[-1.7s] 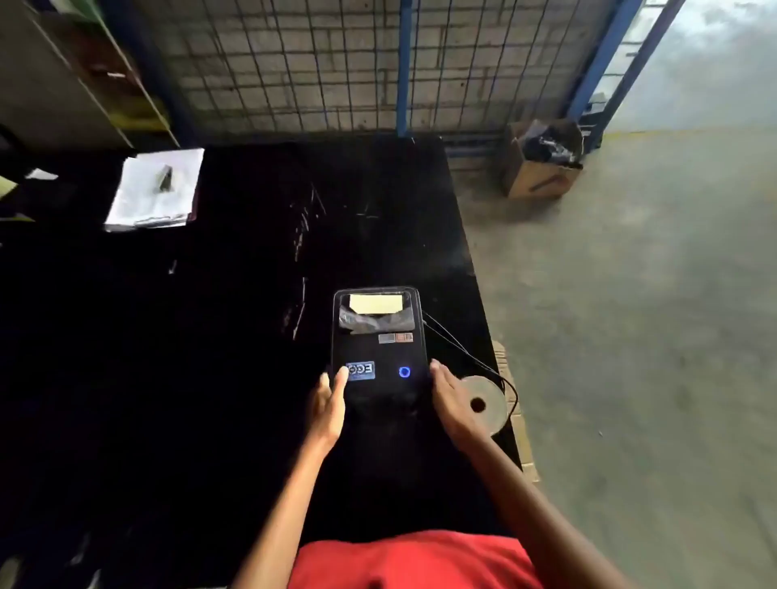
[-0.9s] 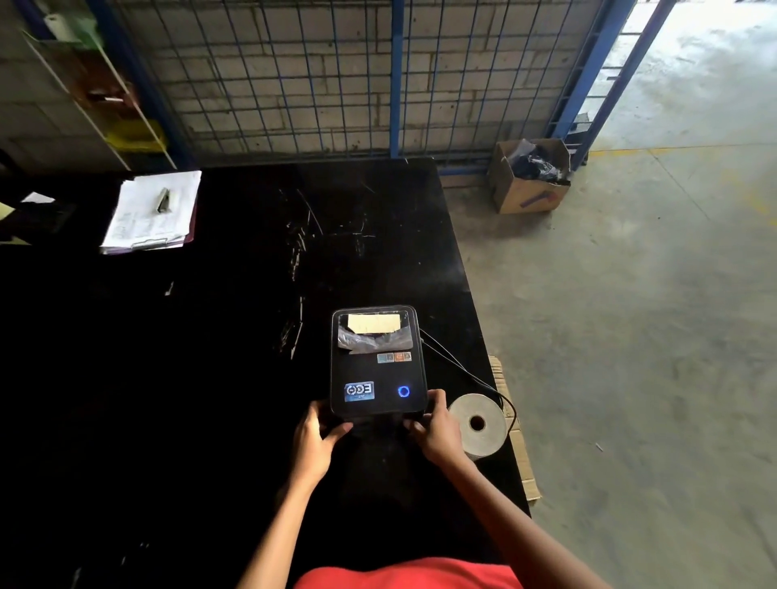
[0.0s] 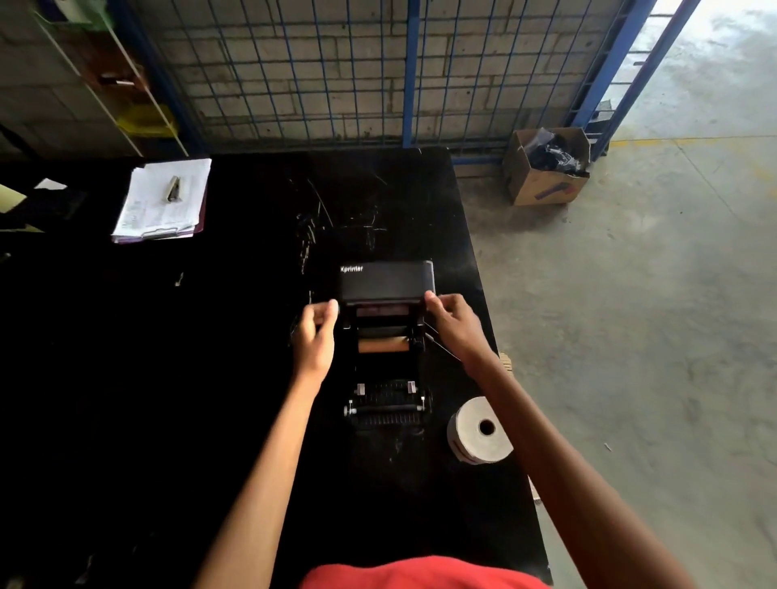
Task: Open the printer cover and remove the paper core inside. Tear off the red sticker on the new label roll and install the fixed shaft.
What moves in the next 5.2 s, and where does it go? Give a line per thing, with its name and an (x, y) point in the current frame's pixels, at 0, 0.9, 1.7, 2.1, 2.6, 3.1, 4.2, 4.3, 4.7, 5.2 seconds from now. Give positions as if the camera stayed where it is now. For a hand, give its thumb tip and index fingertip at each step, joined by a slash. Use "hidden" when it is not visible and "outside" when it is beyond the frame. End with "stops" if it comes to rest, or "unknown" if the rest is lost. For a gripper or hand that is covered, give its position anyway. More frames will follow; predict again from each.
black label printer cover: (382, 287) (382, 256) stops
brown cardboard core: (384, 345) (384, 345) (384, 342) (389, 348) (427, 439) (434, 446) (377, 488) (382, 495) (391, 505) (398, 498)
black roll shaft with flange: (386, 345) (386, 345) (386, 342) (391, 349) (430, 439) (437, 446) (460, 490) (467, 502) (460, 513) (467, 506)
black removable shaft flange: hidden (355, 344) (355, 343) (354, 347) (358, 443) (354, 454) hidden hidden hidden hidden
left hand: (332, 306)/(335, 310) (353, 350)/(350, 332) (359, 352)/(349, 336) (362, 345)/(354, 340) (360, 458)/(348, 440) (368, 493)/(357, 456) (368, 502)/(368, 478) (374, 509)/(373, 485) (386, 521)/(382, 500) (395, 509)/(388, 480)
right hand: (428, 291)/(431, 302) (413, 350)/(414, 333) (415, 346)/(415, 332) (425, 349)/(420, 348) (466, 440)/(461, 441) (478, 452)/(470, 452) (505, 495)/(499, 492) (508, 509)/(503, 505) (495, 518)/(492, 519) (502, 496)/(508, 487)

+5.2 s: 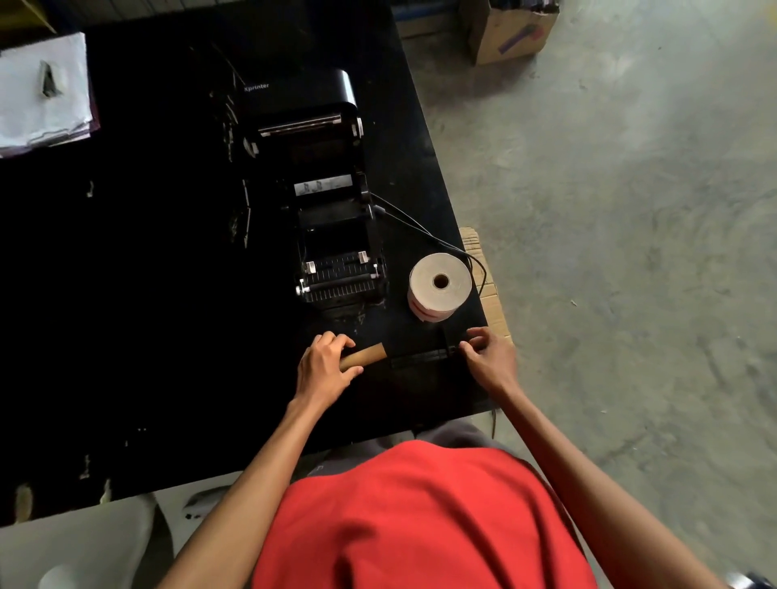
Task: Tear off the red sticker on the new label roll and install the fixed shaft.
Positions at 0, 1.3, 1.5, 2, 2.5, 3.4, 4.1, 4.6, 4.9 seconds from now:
white label roll: (438, 287) (450, 277) (444, 275) (410, 261) (387, 261) (382, 265) (367, 260) (345, 259) (346, 254)
red sticker strip: hidden (450, 270) (449, 263) (416, 242) (377, 230) (361, 223) (429, 223) (427, 288) (427, 294)
left hand: (362, 369)/(353, 347) (430, 302)/(425, 263) (437, 313)/(422, 255) (409, 298)/(379, 234) (388, 295)/(348, 238) (387, 292)/(353, 240) (362, 285)/(333, 244) (344, 289)/(314, 247) (347, 282)/(314, 243)
right hand: (461, 341)/(468, 334) (462, 279)/(467, 286) (466, 276)/(452, 279) (432, 250)/(419, 255) (387, 224)/(374, 219) (385, 224)/(384, 230) (434, 233)/(438, 230) (423, 302)/(429, 291) (425, 298)/(433, 278)

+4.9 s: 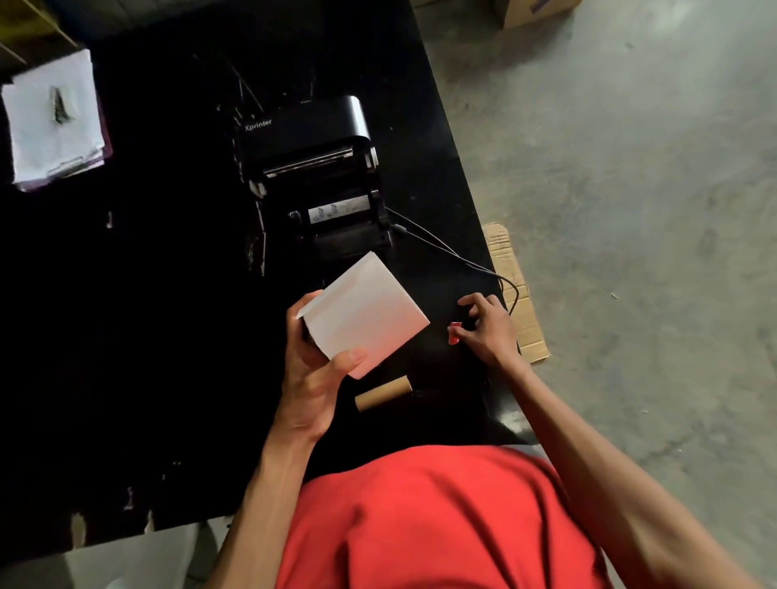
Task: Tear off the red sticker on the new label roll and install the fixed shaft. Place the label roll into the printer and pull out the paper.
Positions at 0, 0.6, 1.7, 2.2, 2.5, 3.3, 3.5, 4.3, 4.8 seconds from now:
black roll shaft with flange: (450, 390) (451, 390) (447, 286) (427, 317) (426, 338) (396, 351) (407, 342) (426, 311) (427, 337)
white label roll: (364, 315) (375, 337) (355, 330) (364, 341) (379, 346) (409, 339) (419, 328) (449, 296) (451, 321)
left hand: (365, 354)/(329, 300) (378, 374)/(343, 318) (353, 370)/(323, 310) (358, 384)/(326, 308) (373, 397)/(343, 314) (385, 400)/(363, 300) (394, 393)/(381, 281) (340, 416)/(323, 384) (337, 412)/(320, 404)
right hand: (452, 329)/(461, 306) (489, 381)/(487, 375) (501, 284)/(494, 267) (461, 306)/(451, 288) (436, 327)/(432, 312) (444, 339)/(427, 327) (448, 329)/(423, 308) (466, 311)/(451, 271) (471, 329)/(450, 295)

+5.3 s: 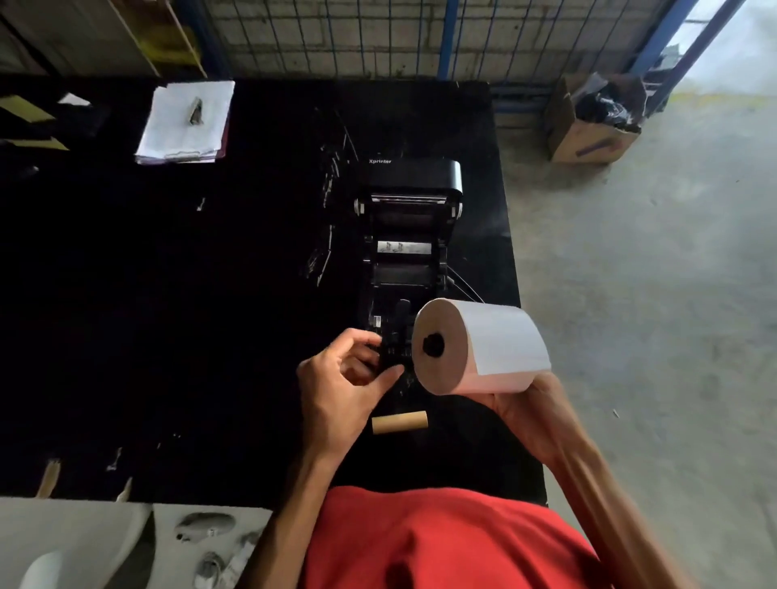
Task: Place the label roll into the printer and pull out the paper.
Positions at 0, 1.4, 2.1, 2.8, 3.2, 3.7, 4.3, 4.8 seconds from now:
black roll shaft with flange: (461, 347) (460, 331) (428, 302) (414, 268) (412, 269) (406, 278) stops
black removable shaft flange: (398, 340) (410, 327) (379, 307) (382, 268) (381, 268) (376, 278) stops
white label roll: (478, 347) (466, 332) (431, 301) (416, 270) (413, 271) (407, 279) stops
left hand: (405, 369)/(385, 345) (411, 331)/(406, 309) (377, 325)/(376, 307) (375, 270)/(371, 265) (374, 268)/(370, 264) (370, 279)/(367, 278) (369, 274)/(368, 274) (366, 288)/(366, 273)
right hand: (498, 362)/(480, 329) (502, 332)/(486, 318) (477, 288)/(463, 285) (447, 277)/(446, 269) (442, 280)/(443, 271) (438, 284)/(440, 273) (436, 290)/(439, 276) (440, 284)/(441, 269)

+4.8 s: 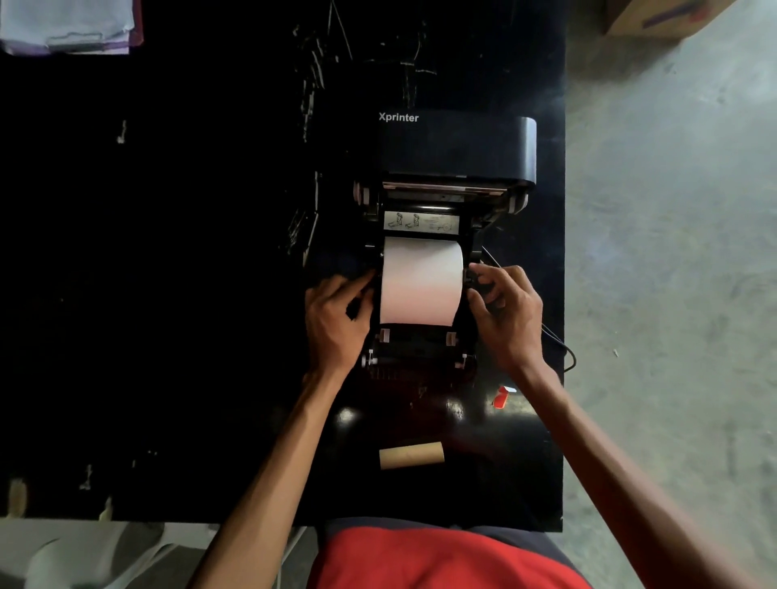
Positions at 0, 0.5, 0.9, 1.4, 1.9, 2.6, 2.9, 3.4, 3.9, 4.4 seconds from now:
white label roll: (421, 282) (420, 288) (422, 298) (423, 295) (422, 293) (423, 294) (421, 293) (423, 294) stops
left hand: (369, 293)/(369, 272) (394, 341)/(378, 324) (379, 329)/(376, 328) (386, 325)/(378, 325) (382, 317)/(375, 317) (402, 322)/(373, 323) (396, 325)/(361, 312) (397, 333)/(354, 313) (404, 345)/(355, 333) (404, 360)/(393, 336)
right hand: (471, 291)/(474, 268) (439, 343)/(448, 321) (443, 332)/(446, 329) (445, 322)/(445, 328) (448, 316)/(448, 321) (436, 322)/(447, 334) (441, 317)/(450, 327) (435, 332)/(455, 329) (437, 349)/(469, 331) (439, 358)/(438, 337)

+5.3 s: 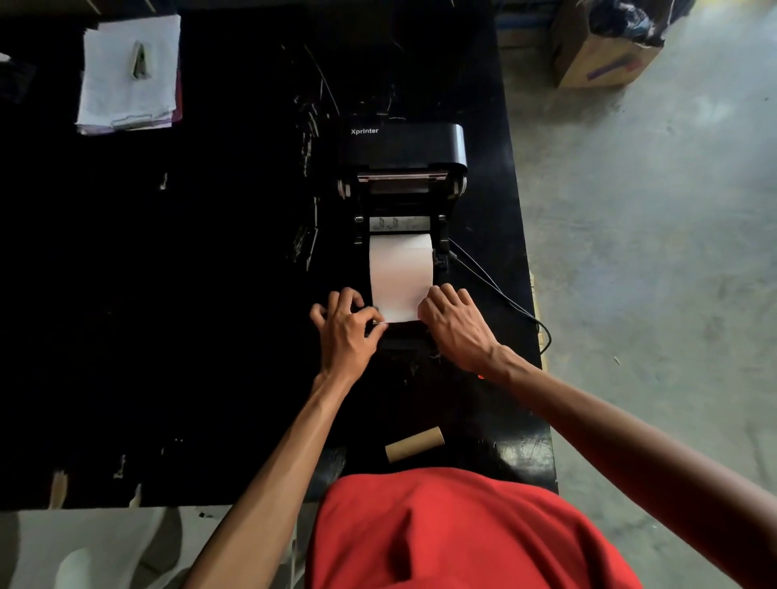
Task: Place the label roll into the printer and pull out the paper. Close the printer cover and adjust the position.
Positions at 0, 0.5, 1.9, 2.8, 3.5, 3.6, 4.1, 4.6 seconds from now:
black label printer cover: (402, 152) (402, 152) (402, 152) (403, 170) (405, 234) (403, 219) (403, 160) (402, 163)
left hand: (384, 329)/(375, 323) (380, 327)/(377, 327) (377, 393)/(363, 390) (348, 171)/(350, 187) (350, 247)/(343, 235) (345, 230)/(340, 218) (337, 183)/(340, 176) (356, 277)/(353, 258)
right hand: (434, 316)/(431, 310) (433, 323)/(430, 321) (422, 398)/(438, 399) (460, 153)/(442, 200) (464, 236)/(451, 230) (470, 215)/(445, 233) (481, 173)/(451, 183) (453, 276)/(446, 256)

